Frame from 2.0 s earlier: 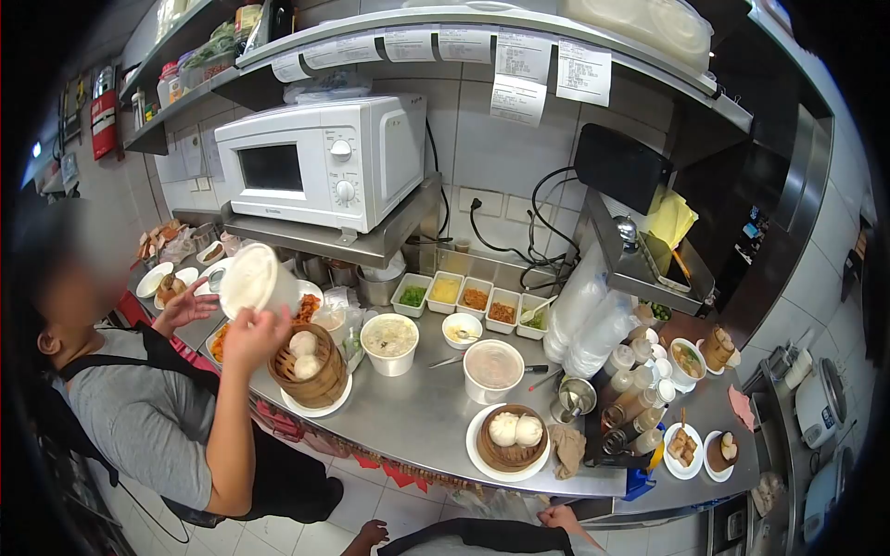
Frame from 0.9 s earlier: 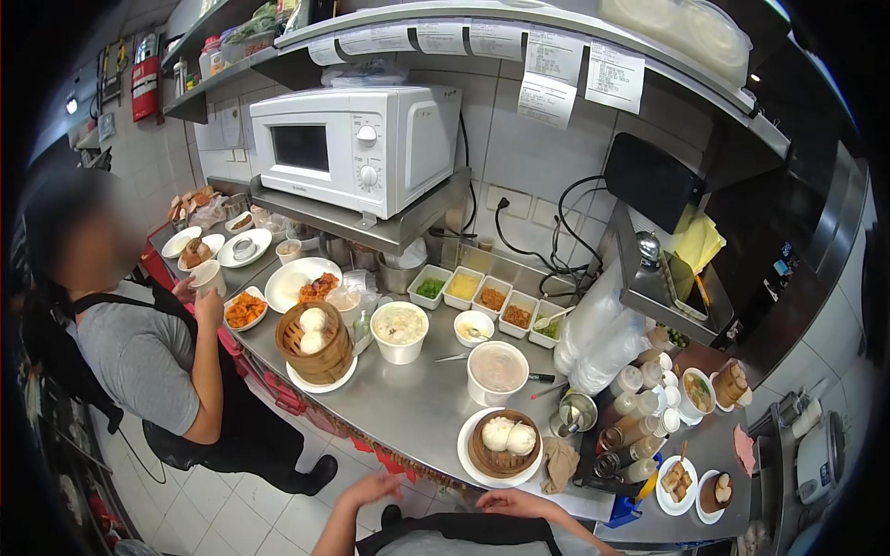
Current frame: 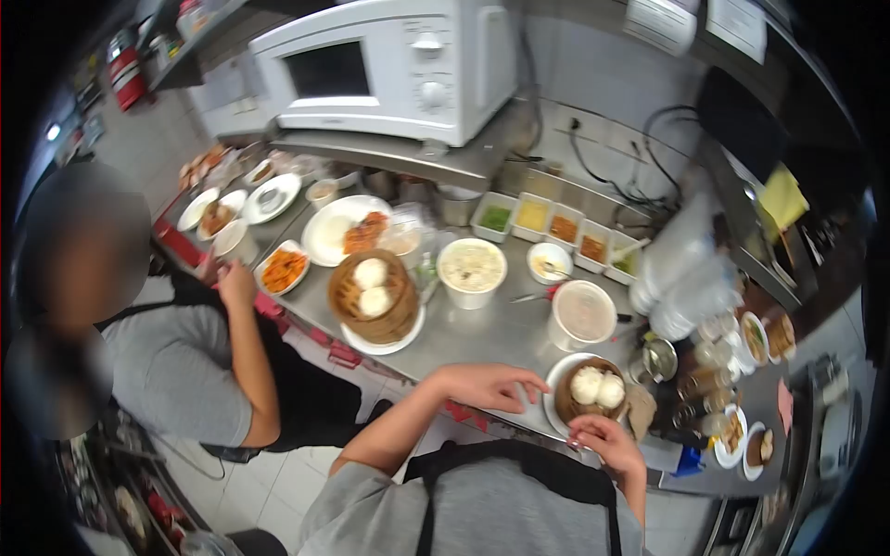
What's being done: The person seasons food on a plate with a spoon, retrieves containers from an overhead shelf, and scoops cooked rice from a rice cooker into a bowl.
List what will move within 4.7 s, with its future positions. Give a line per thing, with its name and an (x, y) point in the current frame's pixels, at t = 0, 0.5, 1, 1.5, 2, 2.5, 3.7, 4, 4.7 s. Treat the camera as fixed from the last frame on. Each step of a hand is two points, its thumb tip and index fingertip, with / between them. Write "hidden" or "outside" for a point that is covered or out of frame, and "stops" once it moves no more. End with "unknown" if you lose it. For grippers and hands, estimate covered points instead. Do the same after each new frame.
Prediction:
white plate of rice and stir-fry: (346, 229) (346, 229) (346, 229) (335, 223) (339, 219) (322, 207) (524, 277) (502, 273) (520, 273)
left hand: (522, 413)/(548, 392) (370, 339)/(391, 317) (309, 282)/(312, 280) (326, 259)/(338, 255) (332, 253)/(336, 249) (296, 255)/(300, 245) (449, 355)/(447, 338) (455, 350)/(451, 330) (476, 335)/(469, 312)
right hand: (578, 438)/(571, 428) (569, 437)/(558, 427) (554, 429)/(544, 419) (534, 437)/(528, 428) (526, 426)/(518, 418) (616, 302)/(611, 304) (585, 219)/(585, 221) (572, 233)/(574, 237) (603, 237)/(595, 242)

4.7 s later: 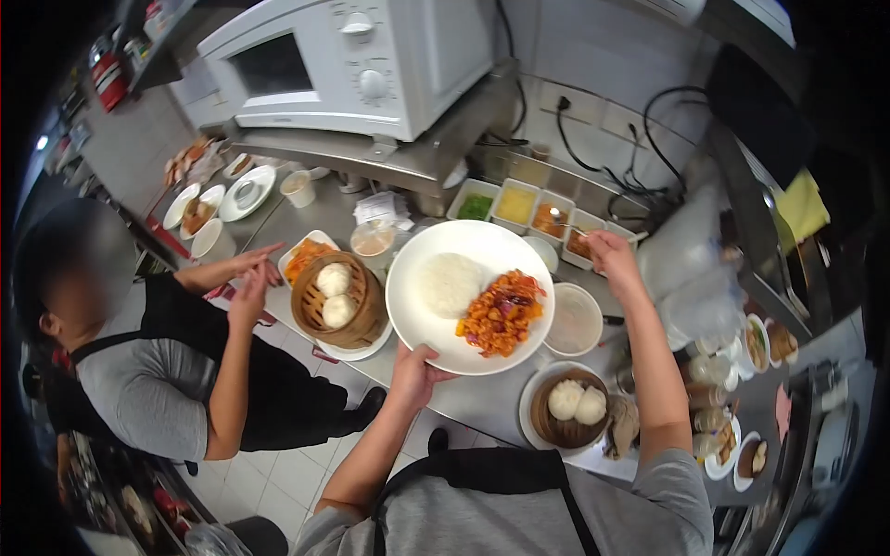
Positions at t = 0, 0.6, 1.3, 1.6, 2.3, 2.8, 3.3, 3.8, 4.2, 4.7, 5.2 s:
white plate of rice and stir-fry: (470, 297) (478, 301) (482, 307) (478, 328) (581, 373) (616, 393) (638, 401) (623, 398) (564, 371) (564, 378) (585, 393)
small metal spoon: (584, 239) (541, 308) (569, 246) hidden hidden hidden hidden hidden hidden hidden hidden
long metal sauce spoon: hidden hidden hidden hidden hidden (713, 423) (712, 441) (732, 418) hidden hidden hidden
brown cloth: (623, 424) (623, 424) (623, 424) (623, 424) (623, 424) (623, 424) (623, 424) (623, 424) (623, 424) (629, 430) (649, 401)
left hand: (436, 352)/(432, 322) (440, 355)/(433, 319) (434, 362)/(437, 331) (417, 384)/(425, 361) (508, 387)/(527, 365) (559, 416)/(568, 382) (589, 438)/(592, 398) (562, 438)/(572, 407) (498, 421)/(505, 386) (494, 422)/(501, 387) (515, 429)/(524, 393)
right hand: (589, 237)/(580, 241) (568, 323)/(562, 323) (591, 259)/(580, 263) (553, 225)/(554, 230) (688, 405)/(689, 405) (718, 429)/(721, 422) (724, 470)/(728, 461) (740, 434)/(742, 424) (693, 419)/(695, 410) (653, 434)/(653, 435) (663, 414)/(660, 400)

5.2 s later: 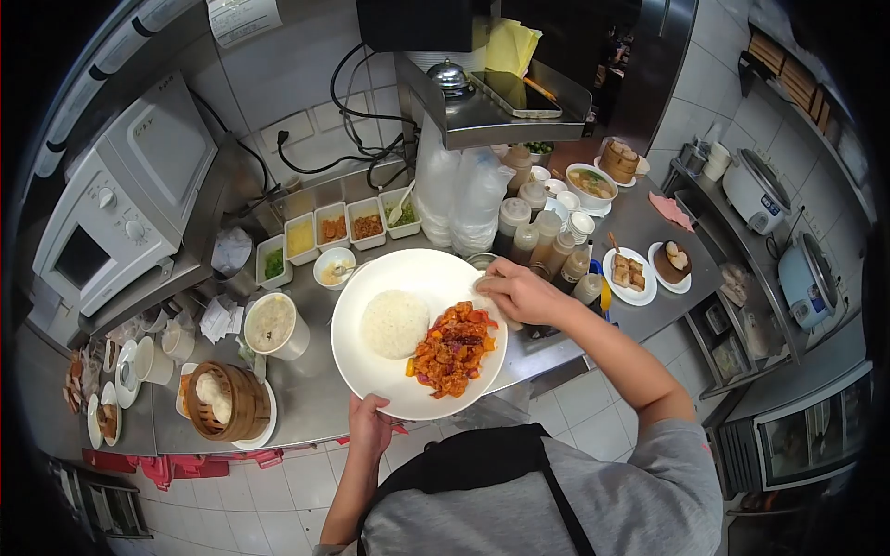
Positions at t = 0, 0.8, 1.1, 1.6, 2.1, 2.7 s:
white plate of rice and stir-fry: (419, 334) (392, 319) (499, 322) (675, 366) (702, 330) (713, 275)
brown cloth: (492, 297) (510, 349) stops
left hand: (383, 401)/(375, 370) (356, 383)/(354, 351) (434, 378)/(439, 339) (640, 385)/(641, 367) (638, 310)/(624, 307) (627, 314)/(607, 309)
right hand: (497, 298)/(483, 290) (521, 318)/(526, 293) (609, 351)/(565, 330) (725, 387)/(703, 374) (743, 348)/(724, 338) (748, 286)/(730, 278)

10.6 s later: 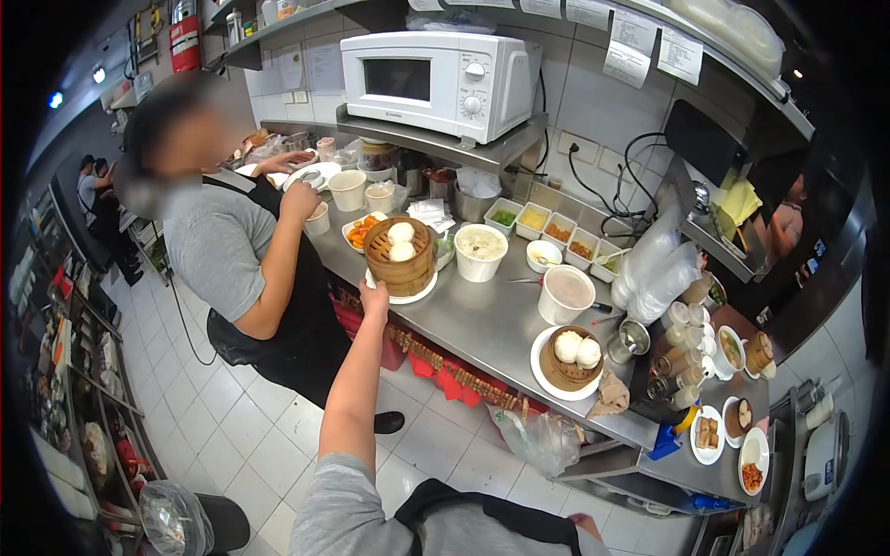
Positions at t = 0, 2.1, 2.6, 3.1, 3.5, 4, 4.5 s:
single bamboo steamer of two buns on a plate: (570, 359) hidden hidden (728, 467) stops
pink cloth: (764, 427) (764, 427) (764, 427) (764, 427) (764, 427) (763, 426) (747, 431)

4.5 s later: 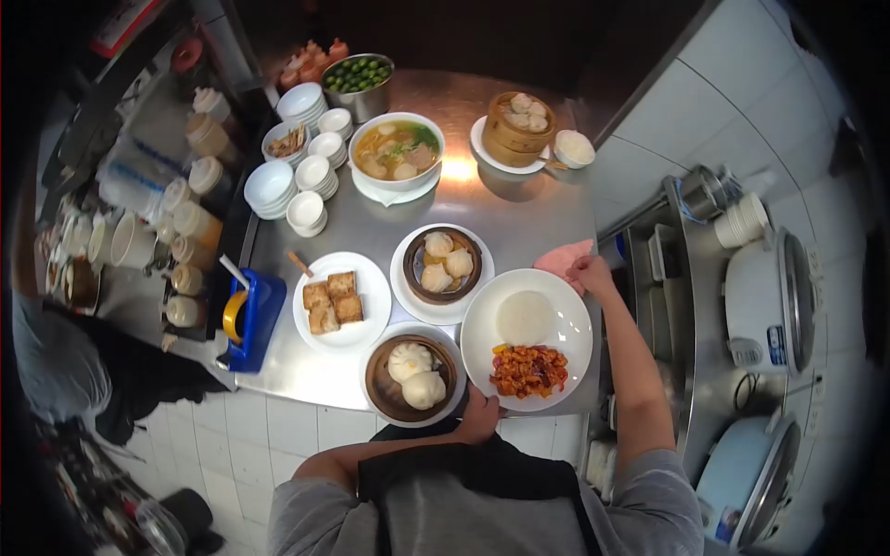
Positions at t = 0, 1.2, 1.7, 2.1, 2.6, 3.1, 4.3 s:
white plate of rice and stir-fry: (526, 339) (562, 367) (527, 352) (517, 349) stops
pink cloth: (562, 261) (500, 302) (540, 245) (598, 293) (283, 458) (202, 425) (147, 299)
left hand: (496, 397)/(487, 380) (517, 401)/(506, 375) (492, 399)/(480, 380) (475, 440)/(472, 423) (252, 474)/(277, 457) (174, 428)/(180, 426) (139, 316)/(133, 302)
right hand: (569, 269)/(575, 270) (539, 275)/(523, 270) (558, 266)/(547, 247) (614, 298)/(609, 291) (319, 518)/(303, 499) (256, 477)/(252, 457) (233, 377)/(235, 380)

